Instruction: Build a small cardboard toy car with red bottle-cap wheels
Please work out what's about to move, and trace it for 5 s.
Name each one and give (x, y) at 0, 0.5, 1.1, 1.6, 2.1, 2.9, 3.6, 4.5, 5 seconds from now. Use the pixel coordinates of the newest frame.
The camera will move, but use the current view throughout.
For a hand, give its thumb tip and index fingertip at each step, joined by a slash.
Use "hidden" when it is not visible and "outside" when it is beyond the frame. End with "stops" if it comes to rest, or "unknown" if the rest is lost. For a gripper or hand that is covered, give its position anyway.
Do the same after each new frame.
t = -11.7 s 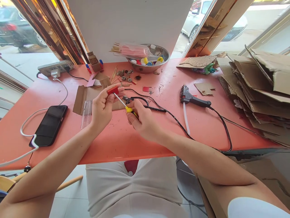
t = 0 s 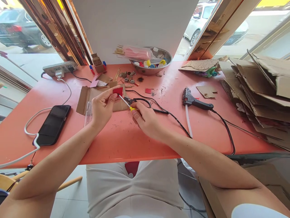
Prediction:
yellow and black screwdriver: (132, 108) (133, 107) (130, 105) (131, 107) (155, 89) (159, 99) stops
small folded red and brown cardboard piece: (116, 89) (129, 95) (127, 91) (127, 94) (116, 90) (133, 104) (126, 102) (122, 97) (126, 103)
left hand: (119, 92)/(122, 89) (134, 101)/(137, 103) (132, 97)/(135, 103) (132, 99)/(135, 104) (115, 86)/(118, 88) (136, 108)/(132, 108) (127, 107)/(128, 111) (124, 101)/(124, 106) (126, 109)/(130, 112)
right hand: (129, 109)/(127, 112) (127, 107)/(128, 111) (125, 105)/(126, 109) (125, 107)/(128, 112) (148, 93)/(151, 95) (132, 109)/(137, 113) (143, 102)/(137, 105) (138, 100)/(135, 102) (129, 57)/(125, 61)

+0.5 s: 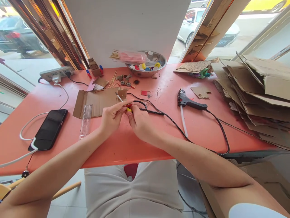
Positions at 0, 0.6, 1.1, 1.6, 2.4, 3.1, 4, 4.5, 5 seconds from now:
yellow and black screwdriver: (129, 110) (126, 108) (126, 110) (149, 92) (154, 101) stops
small folded red and brown cardboard piece: (124, 99) (121, 95) (122, 97) (112, 94) (128, 107) (122, 106) (118, 100) (122, 106) (127, 109)
left hand: (128, 105)/(133, 106) (126, 101)/(131, 106) (127, 102)/(130, 107) (111, 90)/(114, 92) (131, 111)/(127, 111) (123, 110)/(124, 114) (120, 104)/(120, 110) (122, 113)/(126, 115) (126, 116)/(128, 118)
right hand: (123, 110)/(124, 114) (120, 108)/(122, 112) (120, 110)/(124, 116) (143, 96)/(146, 97) (128, 112)/(132, 115) (138, 104)/(133, 108) (134, 103)/(131, 105) (124, 61)/(120, 65) (122, 61)/(119, 64)

